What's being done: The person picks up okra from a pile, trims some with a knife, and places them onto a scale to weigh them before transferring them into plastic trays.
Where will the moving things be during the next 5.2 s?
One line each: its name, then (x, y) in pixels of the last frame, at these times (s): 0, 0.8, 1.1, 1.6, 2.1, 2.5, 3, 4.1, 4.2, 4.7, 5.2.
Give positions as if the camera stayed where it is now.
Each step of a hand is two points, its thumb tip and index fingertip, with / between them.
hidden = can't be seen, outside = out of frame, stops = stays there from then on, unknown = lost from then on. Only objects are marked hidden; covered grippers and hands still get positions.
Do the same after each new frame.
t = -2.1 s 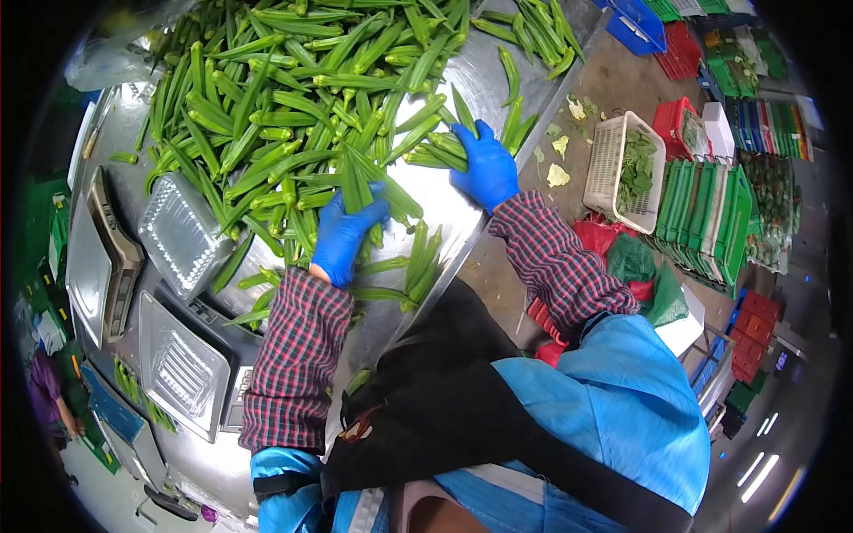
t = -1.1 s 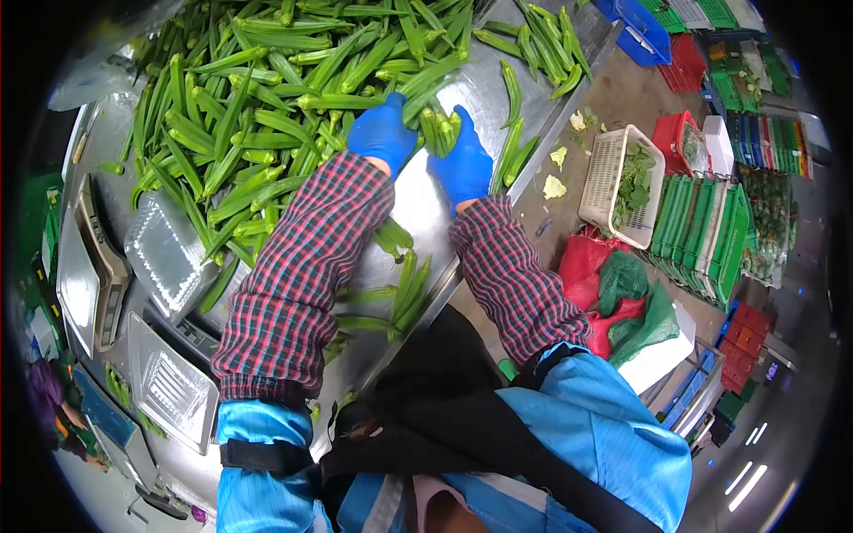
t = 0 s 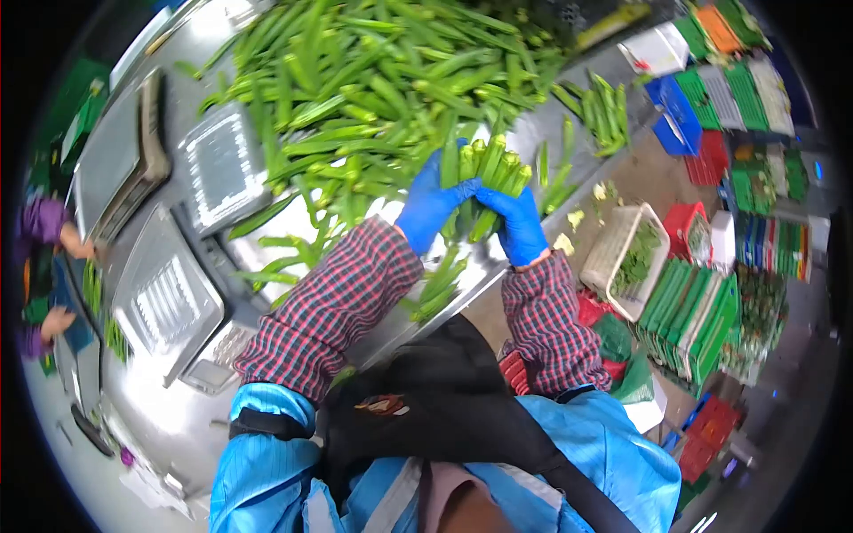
bunch of okra pods: (482, 180) (159, 308) (153, 312) (153, 310) (170, 306) (176, 296) stops
single okra pod: hidden hidden hidden hidden hidden hidden hidden hidden (416, 221) (419, 210) (175, 322)
left hand: (485, 182)/(466, 152) (147, 344)/(144, 323) (161, 374)/(151, 350) (109, 324)/(101, 309) (160, 324)/(128, 307) (142, 357)/(118, 342) (142, 402)/(133, 390) (157, 359)/(148, 349) (156, 359)/(147, 348) (160, 363)/(151, 352) (157, 366)/(147, 358)
right hand: (484, 189)/(483, 165) (152, 334)/(147, 309) (148, 315)/(128, 286) (160, 256)/(159, 226) (156, 313)/(141, 288) (147, 303)/(132, 271) (201, 263)/(200, 235) (344, 259)/(349, 234) (423, 230)/(434, 212) (409, 224)/(433, 205) (205, 318)/(179, 301)

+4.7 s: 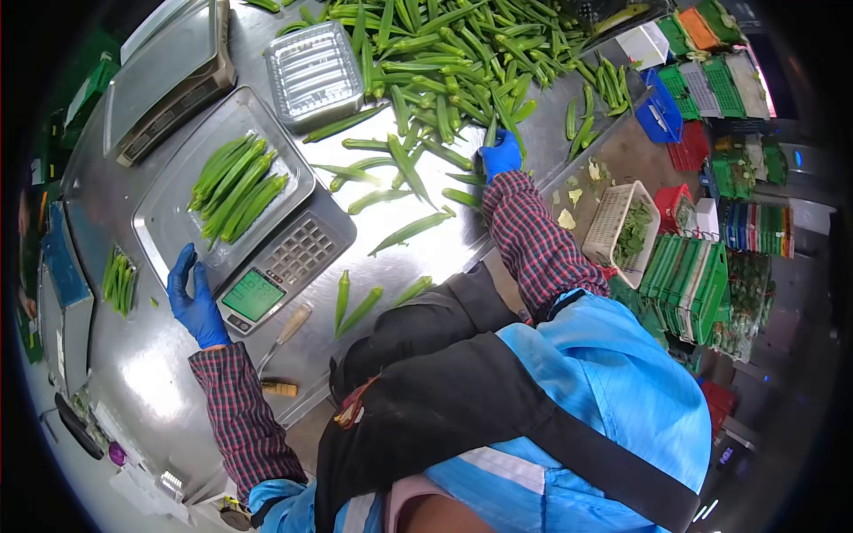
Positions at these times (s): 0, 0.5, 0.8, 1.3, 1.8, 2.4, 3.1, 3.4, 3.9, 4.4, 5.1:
bunch of okra pods: (239, 187) (239, 187) (239, 187) (239, 187) (232, 184) (147, 327) (115, 267) stops
clear plastic tray: (236, 191) (236, 191) (236, 191) (236, 191) (232, 188) (148, 328) (115, 268) stops
single okra pod: (490, 133) (286, 153) (219, 215) (233, 223) hidden hidden hidden hidden hidden hidden hidden
clear plastic tray: (313, 72) (313, 72) (313, 72) (313, 72) (313, 72) (313, 72) (313, 72) (306, 68) (307, 65) (229, 191) (224, 181)
left hand: (198, 266)/(189, 249) (196, 262)/(186, 247) (187, 295)/(176, 281) (187, 305)/(174, 292) (201, 238)/(187, 216) (151, 363)/(137, 350) (124, 304)/(109, 297) (130, 289)/(115, 271) (204, 196)/(197, 160) (234, 224)/(243, 173) (508, 141)/(489, 112)
right hand: (479, 147)/(497, 134) (321, 160)/(292, 137) (250, 205)/(221, 204) (349, 106)/(338, 84) (278, 142)/(280, 130) (158, 308)/(155, 290) (134, 214)/(125, 196) (339, 98)/(330, 92) (319, 106)/(328, 97) (464, 103)/(474, 61) (499, 118)/(490, 106)

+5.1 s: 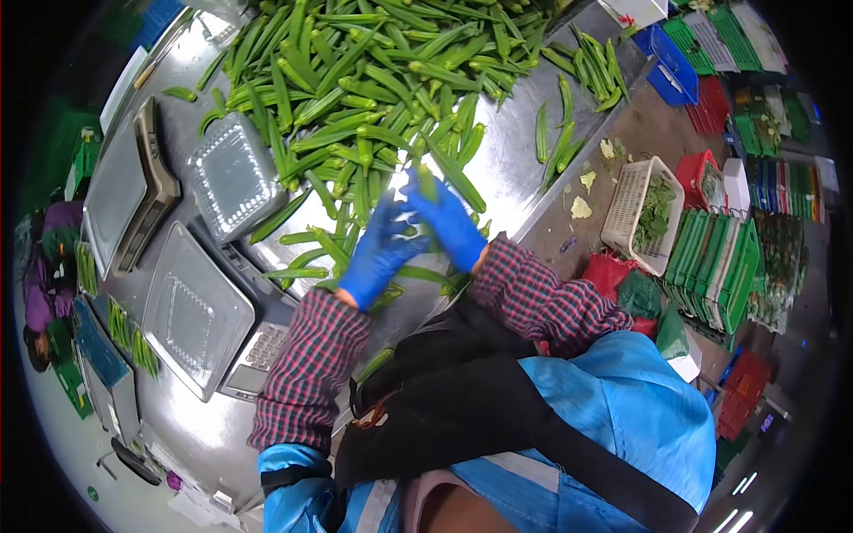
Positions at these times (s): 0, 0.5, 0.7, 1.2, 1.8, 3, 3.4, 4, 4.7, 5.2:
bunch of okra pods: (425, 187) (396, 227) (404, 220) (443, 137) (461, 145) (434, 171) (438, 175) (433, 177) (415, 184) (407, 184)
left hand: (419, 236)/(400, 192) (419, 232)/(418, 207) (428, 224)/(426, 203) (478, 156)/(457, 117) (480, 160)/(464, 125) (451, 181)/(444, 152) (454, 186)/(448, 156) (449, 189)/(444, 160) (434, 195)/(426, 165) (429, 195)/(423, 165)
right hand: (413, 198)/(406, 176) (440, 117)/(463, 113) (433, 108)/(453, 102) (470, 132)/(475, 107) (481, 134)/(490, 116) (482, 71)/(464, 33) (496, 27)/(506, 23) (541, 65)/(539, 67) (498, 93)/(490, 75) (465, 78)/(428, 66)

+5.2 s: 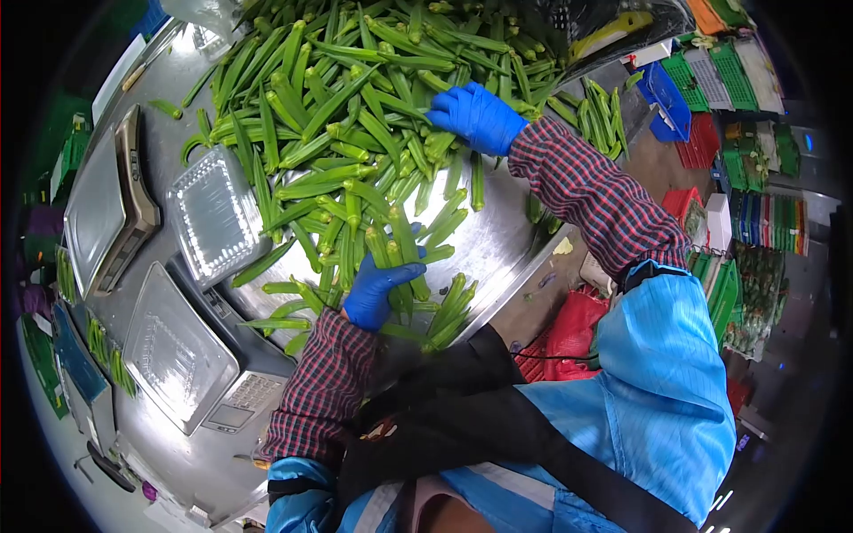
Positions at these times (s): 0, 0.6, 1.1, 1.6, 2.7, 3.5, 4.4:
bunch of okra pods: (397, 251) (404, 206) (377, 222) (153, 393) (159, 390) (161, 411) (164, 354)
left hand: (420, 270)/(415, 231) (437, 229)/(418, 189) (388, 242)/(379, 217) (151, 413)/(144, 389) (158, 402)/(134, 390) (159, 452)/(148, 439) (175, 382)/(149, 366)
right hand: (467, 131)/(429, 115) (473, 193)/(476, 132) (398, 245)/(389, 209) (155, 412)/(140, 391) (169, 392)/(149, 374) (154, 354)/(144, 339) (176, 379)/(164, 332)

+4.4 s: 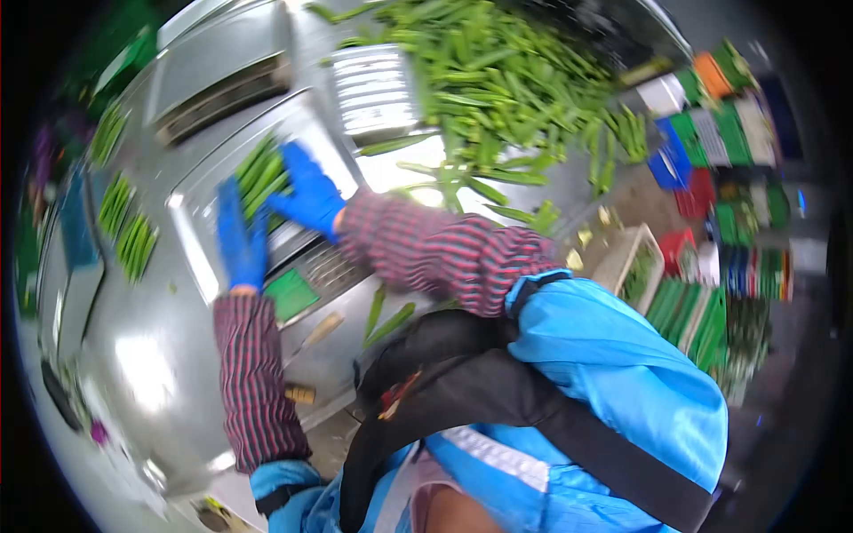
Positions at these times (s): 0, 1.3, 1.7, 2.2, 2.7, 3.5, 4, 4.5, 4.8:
clear plastic tray: (259, 184) (259, 184) (259, 184) (259, 184) (259, 184) (259, 184) (259, 184) (247, 205) (260, 180)
bunch of okra pods: (260, 177) (254, 203) (254, 203) (254, 203) (254, 203) (235, 213) (232, 225) (231, 225) (236, 194)
single okra pod: hidden (517, 163) (502, 150) (477, 131) (232, 194) hidden hidden hidden hidden
left hand: (262, 206)/(235, 179) (210, 203)/(223, 184) (203, 218)/(203, 196) (210, 274)/(203, 250) (201, 303)/(192, 285) (223, 222)/(192, 199) (181, 292)/(160, 279) (201, 257)/(180, 241) (210, 226)/(176, 216)
right hand: (269, 201)/(286, 146) (542, 159)/(534, 147) (547, 163)/(545, 160) (486, 137)/(473, 122) (265, 184)/(246, 178) (252, 231)/(246, 171) (322, 148)/(320, 122) (308, 150)/(303, 137) (267, 161)/(267, 147)

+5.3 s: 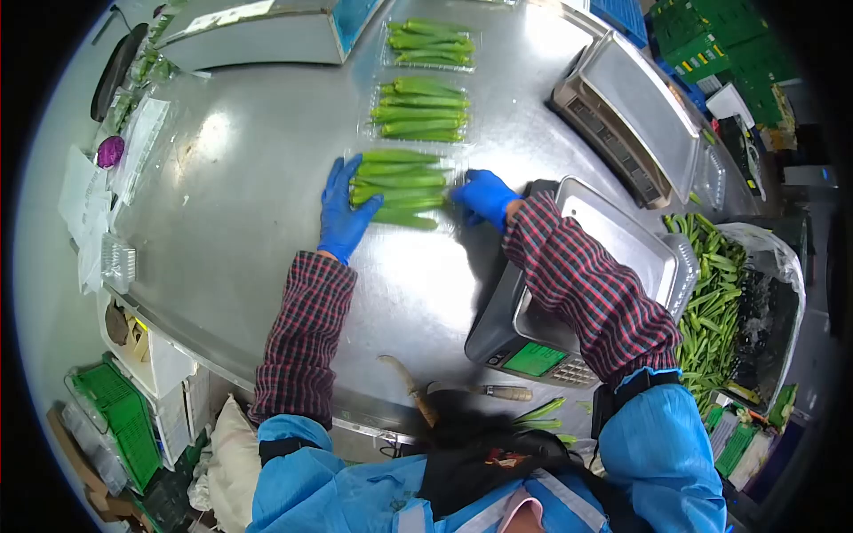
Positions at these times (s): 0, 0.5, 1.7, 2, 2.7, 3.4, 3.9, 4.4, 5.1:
clear plastic tray: (405, 189) (399, 155) (415, 117) stops
bunch of okra pods: (401, 188) (401, 150) (412, 114) stops
clear plastic tray: (684, 270) (684, 270) (684, 270) (675, 277) (611, 273) (535, 253) stops
bunch of okra pods: hidden hidden hidden hidden hidden (684, 380) (705, 397) (708, 354) (716, 391)
left hand: (377, 197)/(353, 156) (428, 200)/(427, 131) (703, 417)/(733, 382) (681, 408)/(708, 385) (639, 362)/(661, 358) (684, 390)/(695, 381) (700, 380)/(706, 373) (705, 360)/(708, 334) (711, 404)/(728, 382)
right hand: (450, 192)/(457, 190) (494, 195)/(491, 153) (658, 337)/(657, 339) (662, 323)/(662, 321) (643, 370)/(649, 367) (676, 382)/(693, 386) (700, 406)/(709, 396) (709, 359)/(702, 353) (707, 391)/(715, 380)

